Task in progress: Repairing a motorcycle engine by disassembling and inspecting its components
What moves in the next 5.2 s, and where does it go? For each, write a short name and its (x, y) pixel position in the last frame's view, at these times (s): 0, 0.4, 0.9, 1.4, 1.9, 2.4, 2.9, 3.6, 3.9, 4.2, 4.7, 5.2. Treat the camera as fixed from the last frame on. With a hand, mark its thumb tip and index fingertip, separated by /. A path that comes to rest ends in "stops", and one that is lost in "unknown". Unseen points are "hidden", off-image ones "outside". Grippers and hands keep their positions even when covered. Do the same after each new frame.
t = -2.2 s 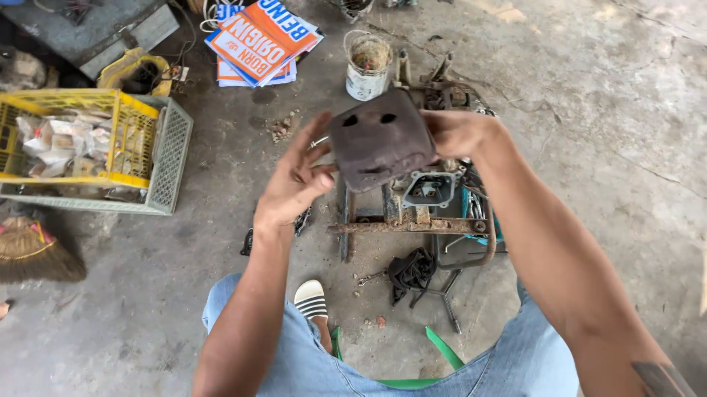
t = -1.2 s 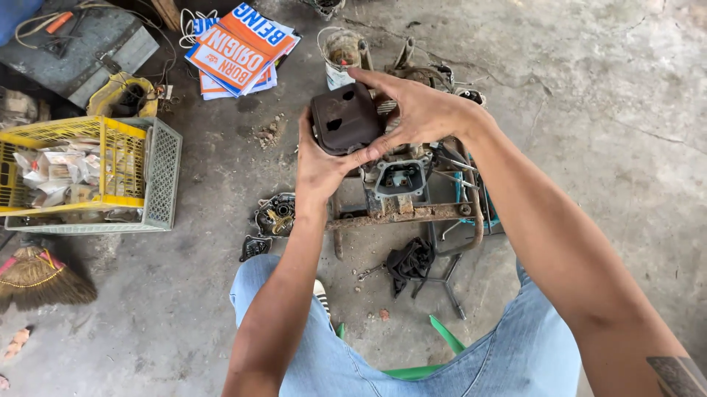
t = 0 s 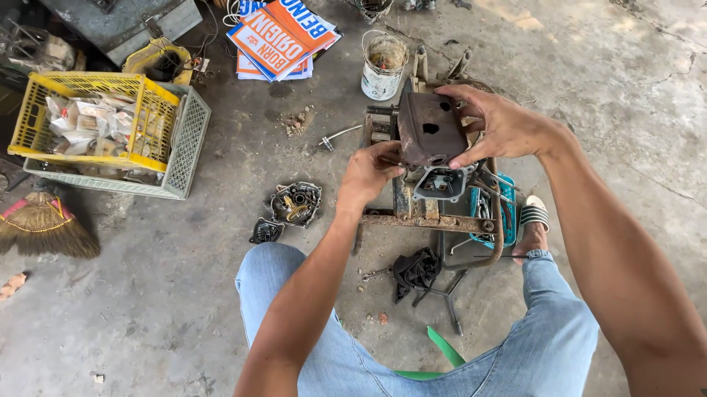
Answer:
dark brown metal muffler with two holes: (432, 128) (432, 124) (426, 127) (396, 127) (386, 118) (379, 113) (403, 135) (428, 142) (424, 139) stops
left hand: (404, 173)/(402, 146) (403, 173)/(399, 147) (408, 172)/(400, 148) (402, 175)/(397, 154) (388, 174)/(388, 168) (388, 173)/(393, 156) (393, 172)/(396, 165) (399, 174)/(404, 150) (404, 174)/(402, 153) (402, 173)/(405, 138) (408, 174)/(403, 138) (411, 170)/(408, 149)
right hand: (453, 173)/(437, 94) (451, 168)/(437, 93) (456, 168)/(434, 90) (434, 161)/(412, 79) (417, 154)/(422, 96) (395, 146)/(426, 119) (438, 175)/(440, 102) (455, 186)/(451, 110) (432, 191)/(442, 104) (430, 191)/(442, 107) (442, 186)/(445, 106) (442, 187)/(445, 103)

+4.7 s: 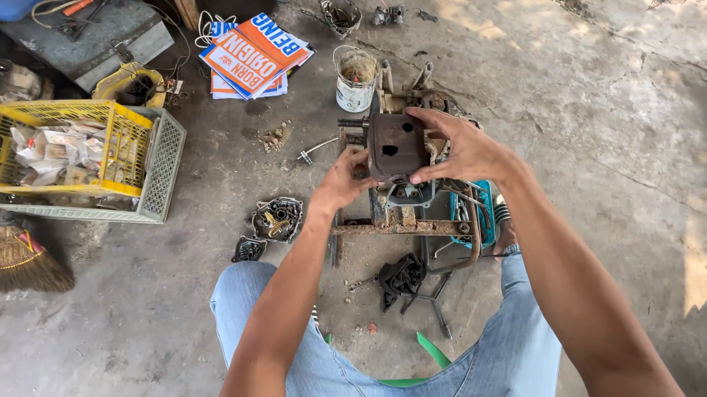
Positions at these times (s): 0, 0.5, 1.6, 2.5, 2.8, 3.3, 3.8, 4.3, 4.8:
dark brown metal muffler with two holes: (398, 146) (395, 141) (398, 141) (414, 129) (421, 134) (380, 142) (376, 144) (389, 144) (344, 124)
left hand: (383, 177)/(376, 144) (385, 174)/(381, 154) (383, 172)/(379, 159) (388, 165)/(377, 136) (393, 177)/(384, 131) (344, 188)/(336, 163) (379, 186)/(354, 100) (388, 185)/(378, 103) (336, 158)/(331, 96)
right hand: (412, 187)/(410, 110) (412, 187)/(410, 107) (411, 183)/(408, 111) (424, 197)/(465, 94) (428, 270)/(441, 245) (385, 329)/(392, 307) (380, 331)/(381, 306) (380, 330)/(382, 310) (391, 267)/(384, 246)

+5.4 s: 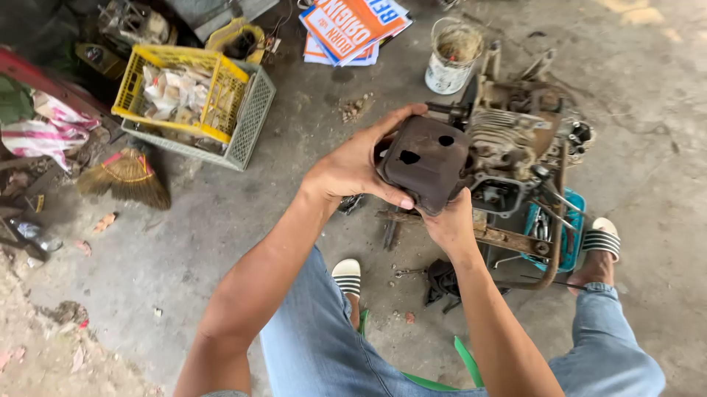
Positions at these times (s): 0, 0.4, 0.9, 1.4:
dark brown metal muffler with two holes: (424, 161) (302, 153) (363, 175) (505, 330)
left hand: (408, 212)/(422, 109) (306, 182)/(292, 140) (329, 185)/(377, 131) (464, 320)/(552, 283)
right hand: (412, 194)/(416, 181) (361, 247)/(363, 226) (368, 255)/(402, 201) (491, 373)/(500, 342)

